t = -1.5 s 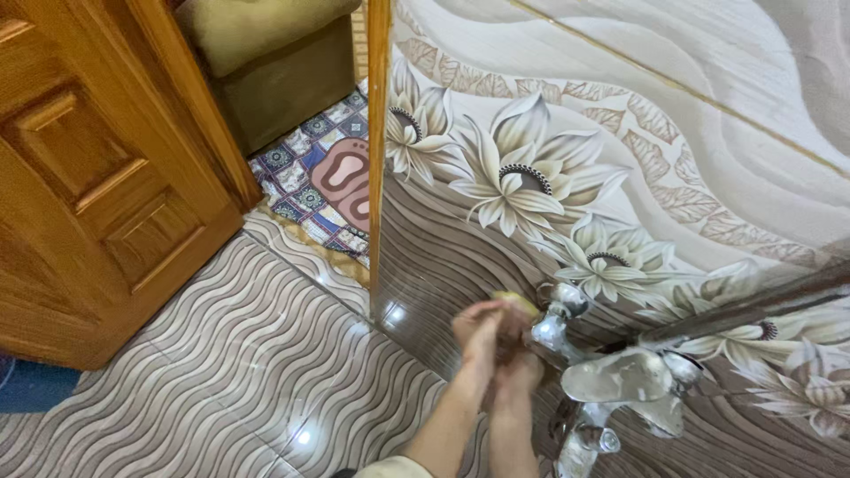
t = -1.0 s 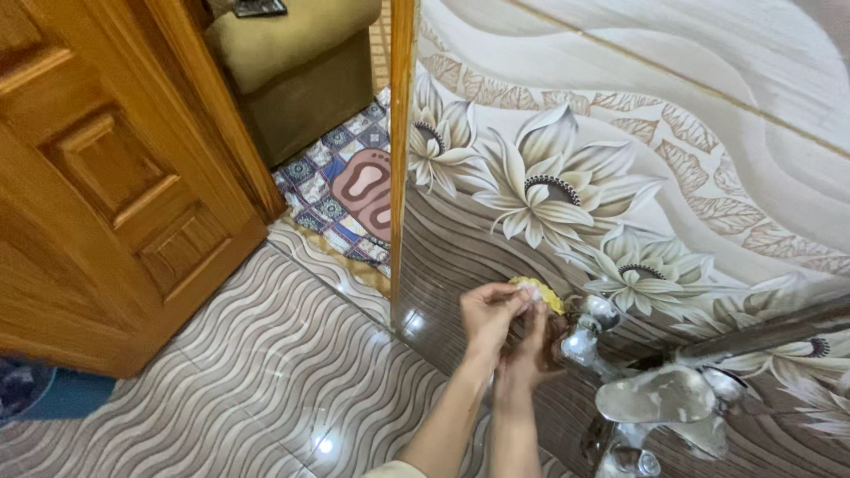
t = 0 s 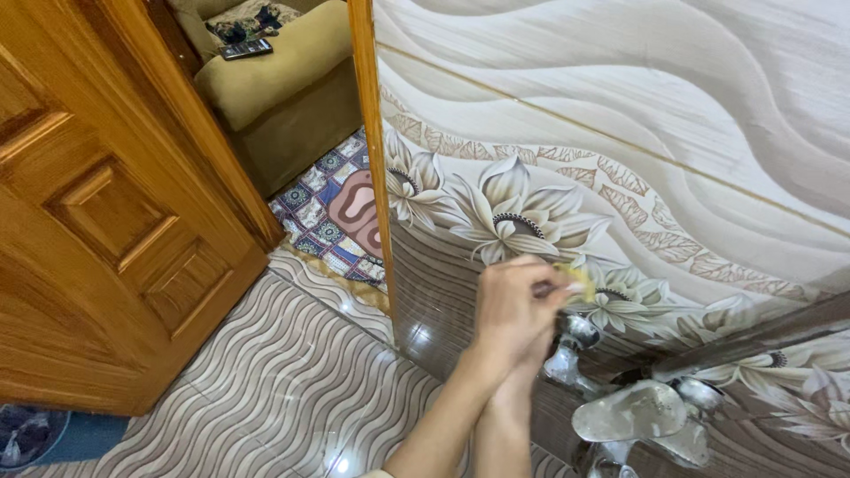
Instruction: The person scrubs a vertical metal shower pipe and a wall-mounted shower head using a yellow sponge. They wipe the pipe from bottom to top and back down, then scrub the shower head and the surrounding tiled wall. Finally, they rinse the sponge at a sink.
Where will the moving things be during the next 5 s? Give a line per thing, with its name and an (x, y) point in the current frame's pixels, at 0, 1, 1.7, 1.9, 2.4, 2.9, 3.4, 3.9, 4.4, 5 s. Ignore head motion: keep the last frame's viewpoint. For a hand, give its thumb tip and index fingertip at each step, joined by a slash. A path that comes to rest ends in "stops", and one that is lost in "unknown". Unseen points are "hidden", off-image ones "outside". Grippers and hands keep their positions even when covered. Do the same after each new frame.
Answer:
yellow sponge: (575, 280) hidden (636, 339) (612, 345) hidden hidden hidden hidden hidden (703, 359)
left hand: (570, 290)/(559, 282) (565, 344)/(564, 342) (590, 350)/(591, 346) (551, 351)/(553, 342) (535, 336)/(538, 330) (526, 346)/(525, 340) (530, 351)/(527, 346) (557, 366)/(554, 360) (507, 335)/(511, 332) (659, 372)/(663, 359)
right hand: (541, 300)/(523, 285) (611, 358)/(617, 351) (636, 351)/(647, 343) (604, 352)/(613, 349) (562, 342)/(601, 348) (567, 347)/(575, 347) (556, 363)/(563, 360) (579, 367)/(589, 365) (527, 357)/(524, 352) (717, 376)/(736, 380)

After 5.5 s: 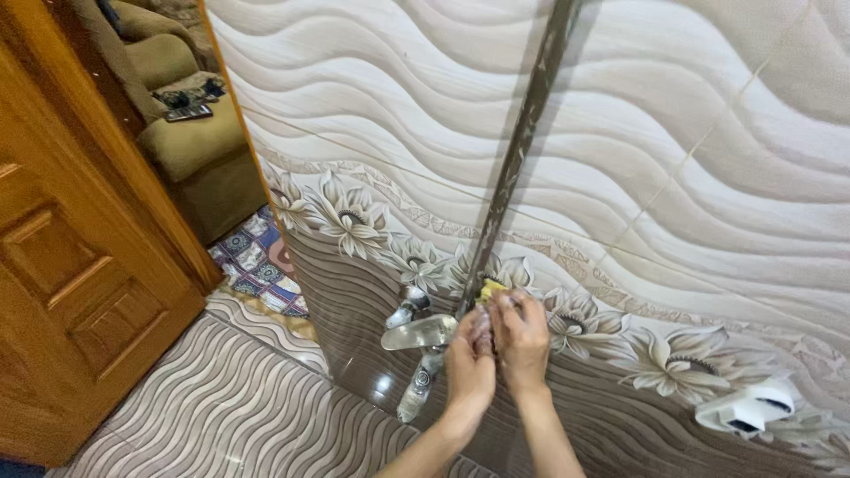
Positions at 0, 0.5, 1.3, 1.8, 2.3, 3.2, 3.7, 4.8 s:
yellow sponge: (491, 289) (500, 267) (483, 270) (489, 177) (497, 190) (481, 278) (522, 190) (534, 257)
left hand: (482, 330)/(484, 312) (481, 329)/(464, 296) (450, 345)/(439, 285) (440, 346)/(449, 282) (444, 347)/(445, 288) (453, 344)/(459, 306) (438, 349)/(458, 304) (457, 348)/(459, 301)
right hand: (496, 309)/(501, 294) (509, 265)/(507, 256) (496, 291)/(483, 267) (497, 209)/(486, 182) (510, 225)/(493, 195) (491, 299)/(482, 275) (523, 217)/(520, 199) (548, 283)/(535, 260)

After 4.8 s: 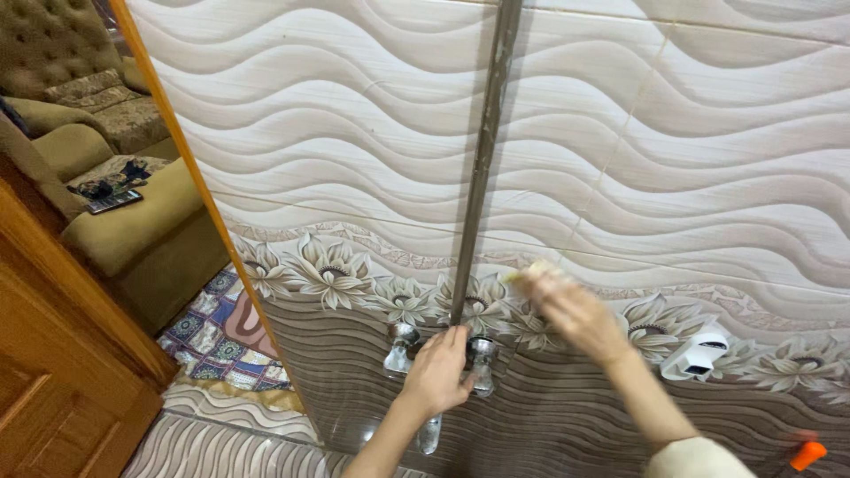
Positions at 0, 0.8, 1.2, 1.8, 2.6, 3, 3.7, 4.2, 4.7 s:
yellow sponge: (521, 276) (552, 229) (479, 298) (503, 317) outside outside outside hidden outside
left hand: (473, 376)/(463, 331) (475, 384)/(464, 330) (474, 379)/(465, 336) (491, 376)/(457, 327) outside outside unknown
right hand: (539, 296)/(523, 278) (529, 274)/(554, 228) (509, 329)/(488, 304) (512, 332)/(515, 310) outside outside outside outside unknown

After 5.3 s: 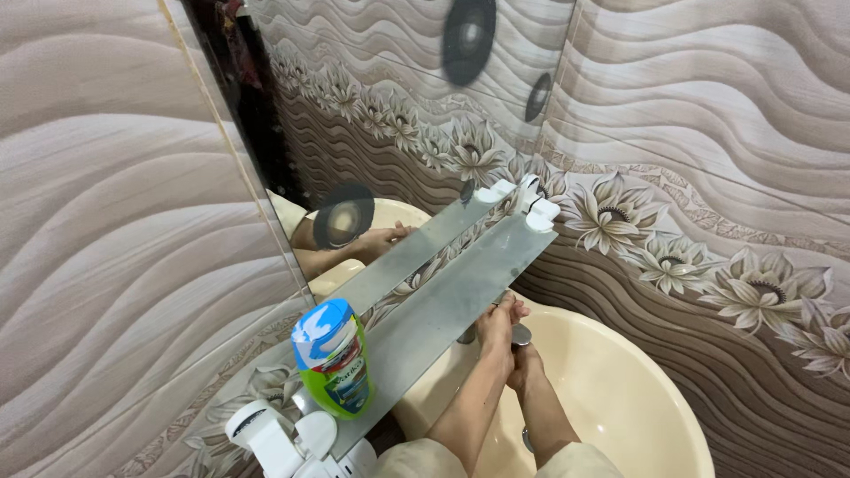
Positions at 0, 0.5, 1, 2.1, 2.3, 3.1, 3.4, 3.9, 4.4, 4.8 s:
yellow sponge: hidden hidden hidden (510, 356) (508, 360) hidden hidden hidden hidden (543, 394)
chrome sink faucet lever: (494, 304) (495, 300) (492, 310) (498, 308) (498, 308) (503, 309) (502, 306) (506, 304) (507, 317) (507, 317)
left hand: (508, 296)/(514, 300) (510, 301)/(513, 309) (508, 312)/(511, 327) (492, 317)/(495, 322) (497, 322)/(501, 326) (504, 311)/(464, 330) (506, 309)/(495, 317) (509, 301)/(505, 311) (508, 324)/(497, 334) (513, 354)/(525, 369)
right hand: (516, 330)/(501, 324) (507, 343)/(506, 344) (517, 370)/(522, 373) (526, 334)/(511, 335) (527, 329)/(509, 329) (523, 331)/(507, 328) (522, 330)/(504, 329) (510, 333)/(500, 334) (531, 371)/(532, 370) (548, 375)/(541, 377)

